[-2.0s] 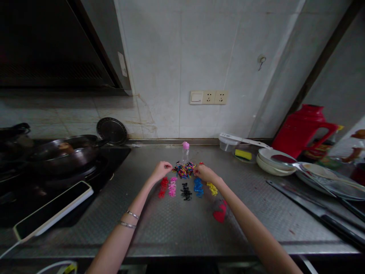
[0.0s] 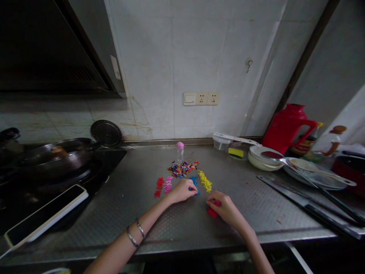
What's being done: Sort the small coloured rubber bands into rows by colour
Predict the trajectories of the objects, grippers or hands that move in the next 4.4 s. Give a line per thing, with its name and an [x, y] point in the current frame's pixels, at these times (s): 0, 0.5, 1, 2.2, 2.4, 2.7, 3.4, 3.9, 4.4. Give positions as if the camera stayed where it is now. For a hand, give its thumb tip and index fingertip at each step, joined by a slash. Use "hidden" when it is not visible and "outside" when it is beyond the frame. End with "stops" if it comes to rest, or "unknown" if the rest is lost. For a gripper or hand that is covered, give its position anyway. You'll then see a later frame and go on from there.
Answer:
red rubber band: hidden hidden hidden hidden hidden [171, 172] [171, 171] [160, 175] hidden
left hand: [197, 193]/[198, 194] [185, 179]/[188, 179] [165, 165]/[167, 165] [173, 174]/[175, 175] [173, 173]/[174, 174] [170, 172]/[171, 173] [171, 172]/[173, 174] [160, 174]/[161, 176] [168, 170]/[169, 171]
right hand: [209, 202]/[208, 203] [209, 186]/[206, 186] [199, 169]/[196, 166] [187, 179]/[181, 180] [187, 176]/[182, 177] [185, 175]/[182, 176] [183, 177]/[181, 177] [179, 177]/[177, 177] [175, 178]/[173, 170]

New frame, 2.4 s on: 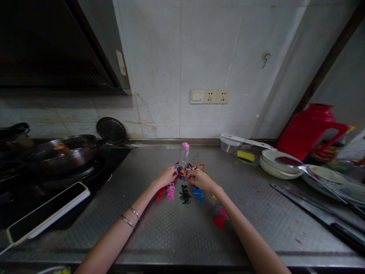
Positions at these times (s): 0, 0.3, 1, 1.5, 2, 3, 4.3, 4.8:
red rubber band: hidden [174, 174] [175, 173] [163, 176] hidden hidden hidden hidden
left hand: [177, 175]/[178, 176] [173, 174]/[175, 175] [175, 174]/[176, 176] [162, 176]/[164, 177] [171, 172]/[172, 173] [169, 175]/[171, 177] [173, 173]/[174, 173] [173, 168]/[173, 170]
right hand: [192, 180]/[186, 180] [190, 178]/[186, 179] [187, 180]/[185, 180] [183, 180]/[181, 180] [178, 180]/[177, 172] [183, 177]/[181, 177] [196, 170]/[196, 171] [200, 168]/[200, 169]

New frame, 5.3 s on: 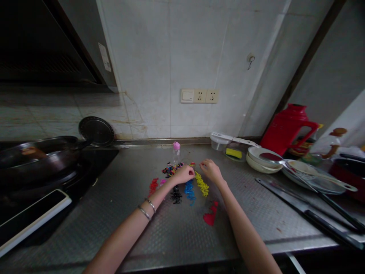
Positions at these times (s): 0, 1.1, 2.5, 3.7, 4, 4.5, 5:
left hand: [193, 176]/[194, 177] [157, 165]/[159, 166] [168, 163]/[168, 164] [162, 179]/[163, 180] stops
right hand: [201, 165]/[201, 167] [193, 170]/[192, 168] [203, 169]/[201, 169] [177, 181]/[177, 180] [178, 179]/[177, 178] [178, 179]/[179, 180] [179, 176]/[179, 177]

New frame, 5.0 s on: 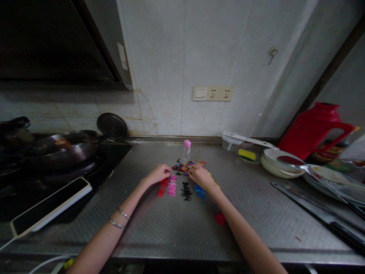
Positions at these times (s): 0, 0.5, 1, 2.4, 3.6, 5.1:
left hand: [170, 174]/[172, 175] [171, 173]/[172, 175] [170, 173]/[172, 175] [177, 173]/[178, 174] [181, 174]/[182, 176] [167, 167]/[169, 168]
right hand: [189, 173]/[189, 175] [193, 173]/[193, 174] [194, 172]/[193, 172] [203, 174]/[202, 175] [202, 171]/[199, 171] [182, 175]/[181, 175]

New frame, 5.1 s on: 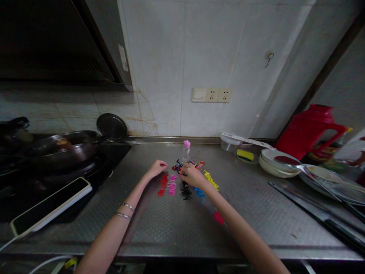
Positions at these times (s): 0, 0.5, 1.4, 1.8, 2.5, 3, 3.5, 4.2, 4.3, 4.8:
black rubber band: hidden hidden [178, 160] [177, 160] [184, 182] hidden hidden hidden hidden hidden
left hand: [167, 167]/[168, 168] [168, 167]/[170, 168] [177, 161]/[178, 161] [175, 160]/[176, 161] [183, 183]/[185, 184] [179, 176]/[180, 177] [177, 175]/[178, 176] [178, 174]/[179, 171] [180, 174]/[181, 170] [183, 173]/[186, 171]
right hand: [181, 175]/[181, 175] [187, 172]/[185, 172] [206, 167]/[204, 168] [205, 167]/[203, 168] [194, 176]/[193, 174] [191, 176]/[191, 176] [195, 172]/[194, 172] [192, 172]/[191, 171] [189, 174]/[187, 173] [187, 175]/[185, 174]

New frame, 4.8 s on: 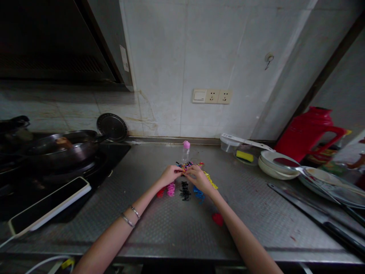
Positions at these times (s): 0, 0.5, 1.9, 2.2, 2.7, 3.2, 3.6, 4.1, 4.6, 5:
red rubber band: hidden hidden [190, 172] [188, 171] [165, 174] hidden hidden hidden hidden hidden
black rubber band: hidden hidden hidden hidden hidden hidden [173, 168] [170, 165] [172, 164] [184, 178]
left hand: [183, 173]/[185, 172] [177, 169]/[178, 169] [182, 170]/[183, 169] [173, 167]/[175, 165] [165, 166]/[167, 164] [168, 168]/[169, 168] [173, 169]/[173, 169] [168, 166]/[170, 167] [171, 165]/[172, 165] [183, 179]/[185, 181]
right hand: [187, 175]/[184, 175] [198, 171]/[196, 170] [191, 173]/[190, 172] [189, 173]/[188, 172] [167, 175]/[166, 174] [189, 164]/[187, 163] [196, 167]/[194, 167] [199, 170]/[197, 170] [197, 173]/[196, 174] [197, 173]/[196, 174]

